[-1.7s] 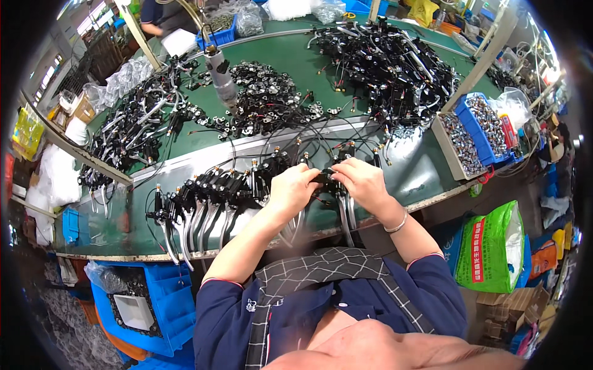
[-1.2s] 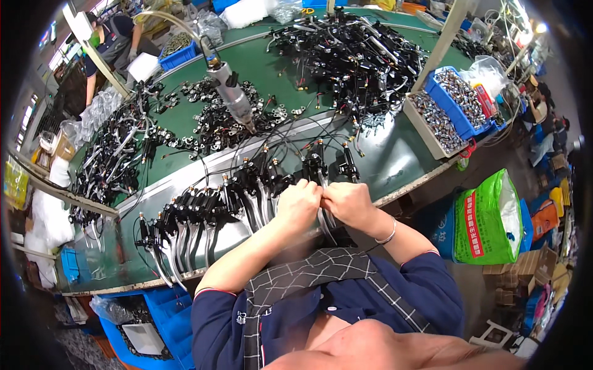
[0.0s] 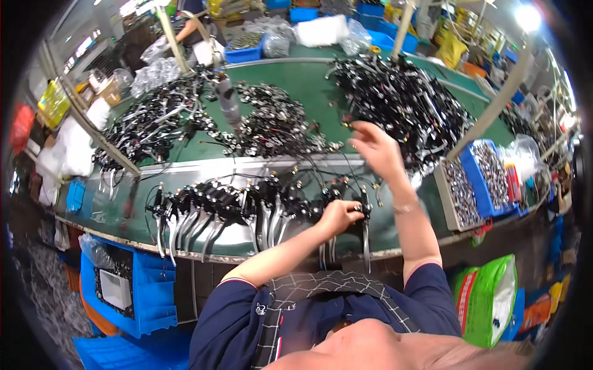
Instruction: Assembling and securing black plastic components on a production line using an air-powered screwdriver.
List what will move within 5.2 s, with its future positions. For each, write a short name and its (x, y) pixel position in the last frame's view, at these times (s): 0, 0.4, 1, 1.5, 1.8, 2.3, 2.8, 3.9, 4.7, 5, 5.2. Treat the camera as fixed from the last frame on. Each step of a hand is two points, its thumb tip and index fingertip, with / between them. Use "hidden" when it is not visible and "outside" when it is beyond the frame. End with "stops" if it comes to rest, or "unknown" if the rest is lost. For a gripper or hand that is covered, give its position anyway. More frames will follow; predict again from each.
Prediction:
gray pneumatic screwdriver: (227, 100) (274, 112) (384, 158) (371, 160) (369, 156) (314, 92) stops
bunch of black and silver brake levers: (188, 213) (188, 213) (188, 213) (188, 213) (188, 213) (184, 216) (187, 203) (160, 110) hidden hidden hidden
bunch of black and silver brake levers: (267, 209) (267, 209) (267, 209) (267, 209) (267, 209) (267, 209) (267, 209) (267, 209) (263, 205) (253, 185) (252, 177)
left hand: (361, 215)/(360, 207) (362, 215)/(363, 207) (360, 216)/(362, 209) (362, 214)/(361, 209) (361, 212)/(357, 207) (200, 238)/(165, 222) (188, 226)/(177, 217) (155, 123)/(149, 122) (274, 229)/(236, 205) (247, 211)/(233, 197) (247, 197)/(238, 193)
right hand: (351, 143)/(353, 126) (265, 129)/(270, 117) (369, 167)/(369, 152) (354, 169)/(354, 154) (348, 169)/(349, 153) (357, 243)/(381, 220) (338, 237)/(359, 210) (344, 243)/(357, 224) (327, 232)/(343, 213) (334, 233)/(348, 213) (335, 232)/(349, 214)

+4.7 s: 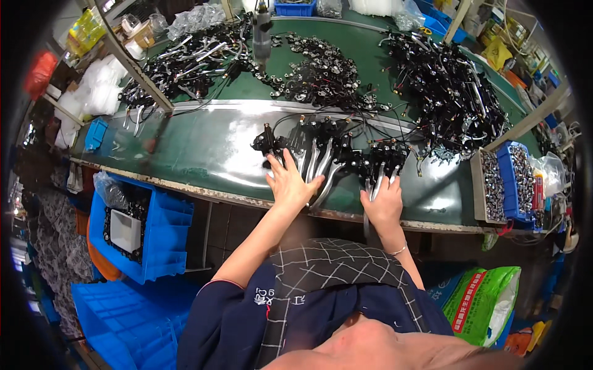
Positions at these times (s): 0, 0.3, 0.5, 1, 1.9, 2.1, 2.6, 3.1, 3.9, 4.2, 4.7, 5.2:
bunch of black and silver brake levers: (309, 153) (299, 131) (298, 124) (243, 112) hidden hidden hidden hidden hidden hidden hidden hidden
bunch of black and silver brake levers: (383, 166) (386, 163) (385, 164) (389, 165) (383, 163) (366, 169) (363, 163) (274, 110) hidden hidden hidden hidden
left hand: (315, 180)/(279, 148) (288, 158)/(274, 142) (288, 143)/(279, 139) (240, 142)/(236, 146) (293, 181)/(300, 171) (334, 185)/(341, 184) (353, 179)/(354, 176) (262, 127)/(268, 128) (206, 130)/(200, 110) (258, 153)/(272, 145) (344, 147)/(344, 138) (345, 146)/(347, 139)
right hand: (367, 193)/(386, 176) (373, 195)/(390, 178) (374, 195)/(391, 178) (380, 195)/(394, 180) (383, 191)/(404, 173) (364, 200)/(382, 182) (350, 183)/(352, 181) (268, 144)/(275, 130) (224, 146)/(214, 129) (336, 183)/(332, 177) (439, 101)/(438, 96) (420, 63)/(428, 53)

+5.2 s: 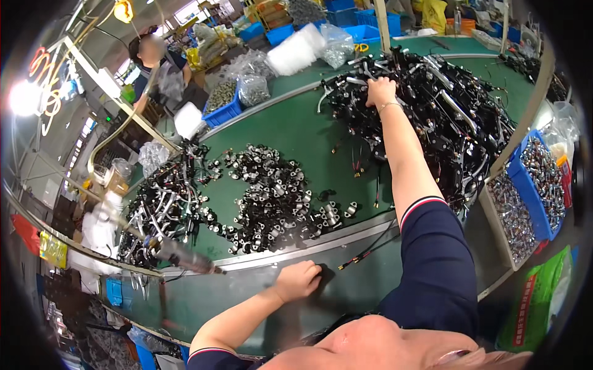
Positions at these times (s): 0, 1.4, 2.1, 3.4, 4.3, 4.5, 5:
black and silver brake lever: hidden (356, 174) (344, 216) hidden (281, 312) (269, 300) (268, 319)
black and silver brake lever: hidden (380, 129) (362, 102) (359, 302) (329, 297) (304, 297) (281, 316)
left hand: (320, 278)/(319, 270) (343, 200)/(335, 175) (337, 227)/(329, 228) (301, 296)/(296, 290) (288, 297)/(281, 290) (251, 295)/(252, 295) (274, 306)/(268, 292)
right hand: (371, 104)/(373, 84) (397, 154)/(392, 147) (363, 134)/(373, 120) (365, 318)/(371, 306) (332, 317)/(340, 309) (309, 321)/(317, 312) (295, 324)/(304, 311)

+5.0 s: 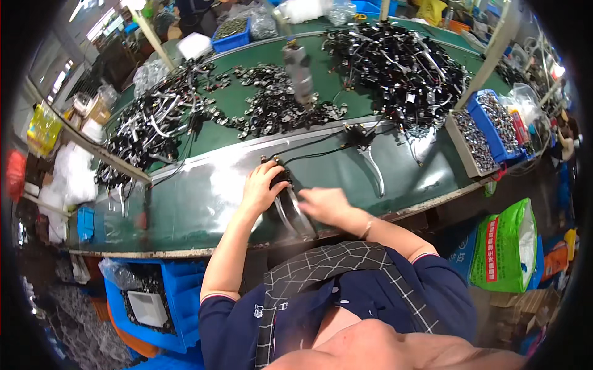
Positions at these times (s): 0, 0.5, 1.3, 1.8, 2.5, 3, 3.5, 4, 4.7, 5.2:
black and silver brake lever: (365, 152) (337, 168) (285, 200) hidden hidden hidden hidden hidden hidden hidden
black and silver brake lever: hidden hidden (433, 62) (391, 79) (351, 162) (340, 165) (313, 186) (310, 201) hidden hidden
black and silver brake lever: hidden hidden hidden hidden (392, 61) (423, 66) (362, 168) (324, 194) stops
left hand: (284, 184)/(280, 169) (288, 189)/(289, 168) (290, 190)/(289, 183) (332, 142)/(336, 126) (360, 179)/(366, 165) (347, 152)/(346, 150) (297, 171)/(302, 156) (324, 187)/(327, 180) (327, 192)/(322, 189) (325, 188)/(323, 185)
right hand: (304, 202)/(313, 188) (344, 187)/(348, 179) (439, 76)/(441, 73) (401, 83)/(401, 81) (402, 68)/(402, 69) (419, 62)/(416, 59) (378, 171)/(367, 163) (340, 214)/(330, 200) (430, 64)/(441, 60) (427, 67)/(439, 61)

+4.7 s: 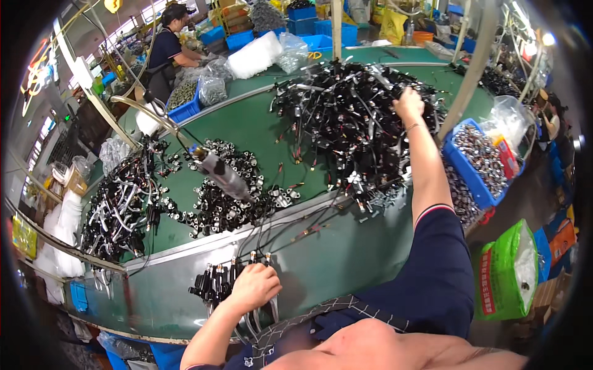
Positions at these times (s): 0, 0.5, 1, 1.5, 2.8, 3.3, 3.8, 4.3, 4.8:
tangled bunch of brake levers: hidden hidden hidden hidden (360, 81) (363, 84) (363, 85) (347, 100) (330, 131)
left hand: (280, 289)/(275, 286) (278, 285)/(275, 283) (345, 333)/(367, 294) unknown
right hand: (396, 100)/(408, 93) (392, 106)/(405, 94) (407, 229)/(402, 204) (414, 273)/(408, 250) (389, 85)/(395, 85) (384, 74)/(388, 79) (382, 91)/(374, 86) (361, 97)/(355, 96) (341, 136)/(335, 130)

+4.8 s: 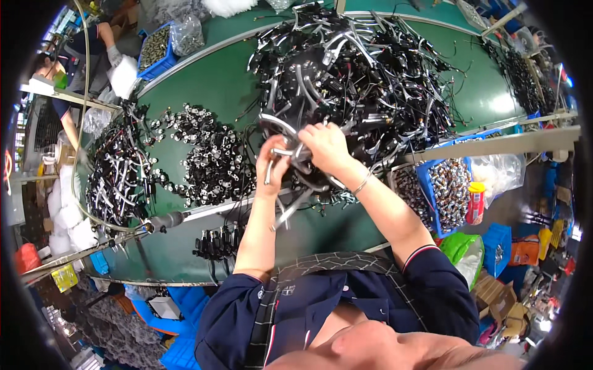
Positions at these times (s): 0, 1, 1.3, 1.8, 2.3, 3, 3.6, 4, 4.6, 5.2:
tangled bunch of brake levers: (298, 153) (275, 212) (269, 237) (254, 270) (254, 270) (254, 270) hidden hidden hidden hidden
black and silver brake lever: hidden hidden hidden (268, 253) (255, 259) (249, 265) stops
black and silver brake lever: hidden hidden hidden hidden hidden (251, 219) (285, 233) (279, 238) (273, 242) (304, 265)
black and silver brake lever: hidden hidden hidden hidden hidden hidden (256, 207) (260, 209) (249, 265) (218, 277)
left hand: (289, 158)/(279, 137) (269, 243)/(283, 237) (257, 252)/(259, 246) (248, 242)/(245, 241) (252, 247)/(251, 235) (252, 246)/(251, 238) (280, 230)/(274, 214) (264, 209)/(259, 200) (241, 264)/(244, 253) (210, 287)/(211, 273)
right hand: (312, 146)/(307, 140) (286, 226)/(286, 223) (299, 221)/(290, 213) (297, 240)/(294, 243) (274, 259)/(275, 253) (275, 234)/(272, 234) (294, 250)/(301, 245) (288, 254)/(293, 246) (278, 263)/(275, 252) (301, 290)/(299, 283)

